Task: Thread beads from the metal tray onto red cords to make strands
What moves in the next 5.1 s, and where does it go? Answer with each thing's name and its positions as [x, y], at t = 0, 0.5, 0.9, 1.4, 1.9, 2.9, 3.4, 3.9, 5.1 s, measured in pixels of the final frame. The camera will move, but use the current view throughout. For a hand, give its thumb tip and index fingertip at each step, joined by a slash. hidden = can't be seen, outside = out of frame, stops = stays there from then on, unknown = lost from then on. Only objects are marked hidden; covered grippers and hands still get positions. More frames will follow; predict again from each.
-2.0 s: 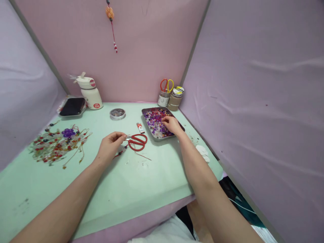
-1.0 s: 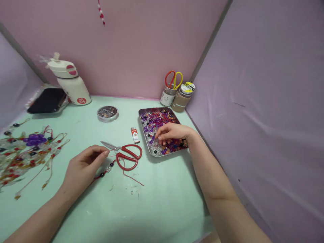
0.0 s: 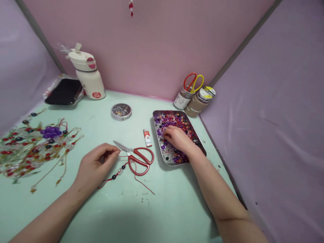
red cord strand with beads: [117, 174] [116, 177] [114, 183] hidden hidden hidden hidden hidden hidden
left hand: [118, 153]/[118, 154] [120, 156]/[121, 156] [121, 165]/[123, 164] [128, 168]/[129, 168] [124, 171]/[127, 172] [127, 173]/[132, 171] [127, 173]/[131, 171] [127, 171]/[131, 170] [129, 173]/[134, 170]
right hand: [167, 136]/[164, 139] [167, 139]/[165, 138] [134, 169]/[136, 161] [134, 172]/[137, 165] stops

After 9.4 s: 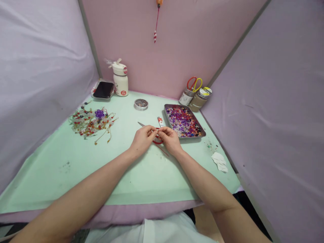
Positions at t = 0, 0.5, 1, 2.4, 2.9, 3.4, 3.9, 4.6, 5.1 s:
left hand: [156, 132]/[157, 133] [156, 131]/[156, 133] [157, 132]/[157, 134] [158, 133]/[156, 135] [152, 126]/[149, 128] [152, 127]/[149, 128] [153, 128]/[151, 129] [155, 129]/[154, 131] [156, 129]/[156, 131]
right hand: [159, 132]/[159, 131] [159, 131]/[160, 131] [159, 132]/[159, 132] [158, 133]/[155, 132] [151, 151]/[148, 153] [150, 152]/[150, 154] [158, 135]/[158, 134] [160, 131]/[161, 133] [160, 131]/[161, 134]

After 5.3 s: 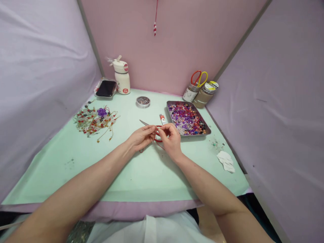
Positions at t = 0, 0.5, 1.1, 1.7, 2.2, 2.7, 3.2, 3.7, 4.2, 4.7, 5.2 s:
red cord strand with beads: [143, 148] hidden hidden [144, 147] [147, 143] [148, 142] [147, 142] [147, 141] [147, 142] [147, 143] [145, 146]
left hand: [157, 127]/[156, 129] [159, 127]/[159, 128] [157, 129]/[159, 129] [156, 132]/[159, 135] [151, 130]/[154, 132] [151, 128]/[153, 130] [155, 128]/[155, 130] [145, 118]/[145, 119] [151, 123]/[151, 124] [154, 123]/[157, 124] [157, 133]/[157, 134]
right hand: [161, 129]/[161, 131] [161, 129]/[162, 131] [161, 129]/[162, 131] [160, 131]/[160, 133] [161, 134]/[161, 136] [159, 136]/[153, 132] [160, 133]/[158, 134] [155, 134]/[152, 133] [155, 133]/[154, 135] [159, 130]/[159, 130] [163, 126]/[162, 128]

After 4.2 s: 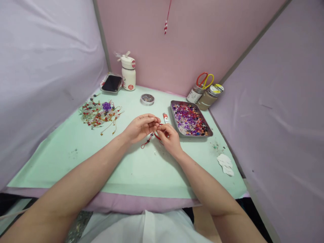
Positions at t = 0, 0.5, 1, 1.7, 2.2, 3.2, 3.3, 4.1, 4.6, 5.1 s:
red cord strand with beads: [150, 138] [150, 139] [148, 142] [159, 129] [159, 130] [151, 138] stops
left hand: [156, 120]/[156, 120] [159, 120]/[161, 121] [160, 131]/[159, 132] [160, 131]/[162, 130] [160, 132]/[163, 132] [161, 126]/[160, 126] [160, 126]/[159, 126] [160, 130]/[160, 132] [159, 128]/[158, 131] [158, 128]/[159, 130]
right hand: [159, 131]/[157, 132] [163, 127]/[162, 128] [167, 124]/[165, 126] [163, 128]/[161, 126] [163, 129]/[163, 124] [160, 131]/[159, 132] [159, 132]/[158, 133] [163, 128]/[162, 128] [163, 128]/[162, 129] [162, 130]/[161, 131]

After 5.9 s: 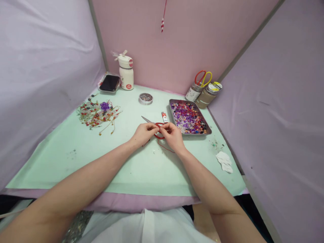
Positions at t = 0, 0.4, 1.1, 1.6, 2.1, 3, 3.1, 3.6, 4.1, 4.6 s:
red cord strand with beads: [158, 130] [149, 140] [158, 130] [160, 130] [156, 140] [153, 141] [153, 141] [153, 141] [153, 141] [155, 131]
left hand: [159, 129]/[160, 131] [158, 128]/[158, 130] [160, 129]/[160, 131] [160, 129]/[161, 132] [163, 135]/[163, 137] [161, 128]/[159, 130] [161, 127]/[158, 129] [160, 127]/[159, 130] [159, 131]/[160, 131] [156, 133]/[159, 132]

